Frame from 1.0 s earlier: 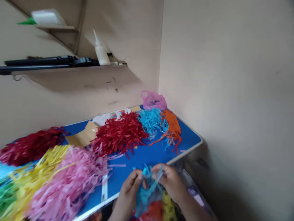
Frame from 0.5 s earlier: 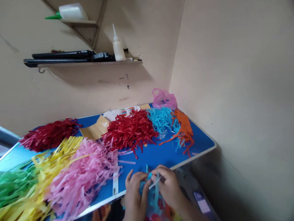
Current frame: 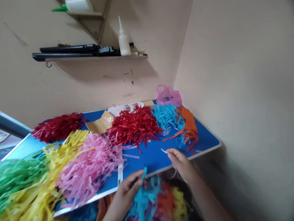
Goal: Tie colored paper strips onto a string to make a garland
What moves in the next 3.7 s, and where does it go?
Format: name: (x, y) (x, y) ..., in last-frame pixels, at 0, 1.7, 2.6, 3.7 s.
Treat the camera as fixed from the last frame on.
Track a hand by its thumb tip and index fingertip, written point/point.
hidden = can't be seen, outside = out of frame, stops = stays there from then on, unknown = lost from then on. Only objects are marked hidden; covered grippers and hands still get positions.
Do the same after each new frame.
white garland string: (174, 167) (165, 147) (150, 168) (146, 173)
blue paper tassel: (144, 200) hidden hidden (148, 212)
red paper tassel: hidden (146, 128) (148, 183) (142, 193)
right hand: (165, 156)/(163, 155) (152, 124)/(152, 124) (146, 166)/(144, 168) (148, 166)/(146, 176)

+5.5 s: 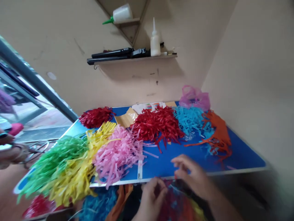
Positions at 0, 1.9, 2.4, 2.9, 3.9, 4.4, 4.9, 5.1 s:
white garland string: hidden (192, 191) (212, 186) (202, 185) hidden hidden (165, 219) (160, 209)
blue paper tassel: hidden hidden hidden hidden hidden (161, 202) (152, 202) hidden
red paper tassel: (169, 200) hidden hidden (196, 210) outside outside stops

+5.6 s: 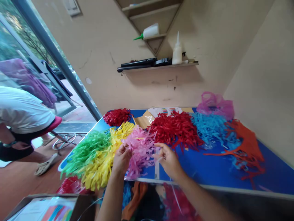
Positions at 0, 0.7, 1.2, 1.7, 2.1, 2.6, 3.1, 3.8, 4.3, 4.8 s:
white garland string: (174, 189) (188, 201) (186, 199) (189, 205) (188, 213) outside (178, 189) (197, 205) outside outside
pink paper tassel: (139, 153) (176, 205) (179, 208) (178, 209) (174, 212) (176, 210) (174, 213) (187, 214) (190, 212) (185, 207)
left hand: (133, 148)/(129, 147) (168, 185)/(172, 183) (172, 185)/(175, 184) (174, 192)/(178, 196) (173, 192)/(177, 195) (174, 187)/(175, 186) (172, 184)/(173, 186) (187, 194)/(183, 192) (191, 191)/(185, 181) (184, 187)/(182, 188)
right hand: (153, 156)/(153, 148) (171, 183)/(168, 181) (176, 181)/(169, 180) (178, 188)/(176, 192) (179, 194)/(174, 192) (180, 180)/(177, 178) (180, 191)/(183, 208) (192, 176)/(193, 190) (190, 184)/(189, 192) (214, 213)/(208, 211)

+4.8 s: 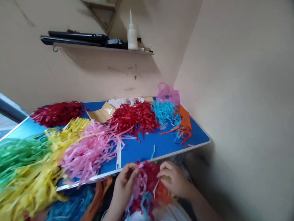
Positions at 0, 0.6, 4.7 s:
white garland string: (156, 187) (147, 170) hidden
pink paper tassel: (139, 184) (139, 191) hidden
yellow fringed paper sheet: (48, 163) (48, 163) (49, 178)
left hand: (139, 169)/(139, 170) (138, 170)/(139, 169) (62, 161)/(59, 160)
right hand: (163, 176)/(159, 177) (152, 168)/(151, 173) unknown

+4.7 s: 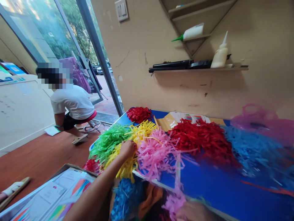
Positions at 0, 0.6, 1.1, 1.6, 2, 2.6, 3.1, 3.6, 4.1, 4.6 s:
yellow fringed paper sheet: (129, 153) (130, 153) (127, 155) (127, 152) (129, 153) (129, 153) (126, 149) (146, 103) (214, 159) (222, 178)
left hand: (137, 147)/(136, 145) (138, 142)/(138, 140) (132, 138)/(133, 140) (131, 138)/(133, 137) (136, 150)/(135, 148) (131, 146)/(130, 147) (124, 129)/(125, 130) (147, 100)/(148, 103) (200, 171)/(215, 168) (210, 185)/(221, 186)

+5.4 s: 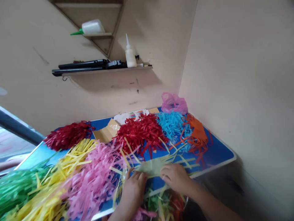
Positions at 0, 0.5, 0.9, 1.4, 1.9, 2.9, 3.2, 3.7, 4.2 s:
white garland string: hidden hidden hidden (186, 186) (186, 180) (184, 180) (186, 182) (184, 179) (184, 182)
yellow fringed paper sheet: (153, 167) (152, 164) (153, 163) (154, 159) (152, 157) (150, 157) (149, 159) stops
left hand: (147, 176)/(151, 176) (142, 162)/(142, 167) (143, 161)/(141, 165) (147, 170)/(149, 166) (142, 159)/(142, 164) (145, 160)/(147, 159) (141, 162)/(143, 165) (141, 159)/(139, 163) (144, 159)/(145, 161)
right hand: (162, 172)/(160, 176) (162, 158)/(163, 162) (161, 157)/(163, 160) (164, 163)/(160, 161) (160, 153)/(160, 155) (154, 158)/(154, 157) (158, 157)/(158, 159) (159, 154)/(159, 155) (153, 158)/(154, 159)

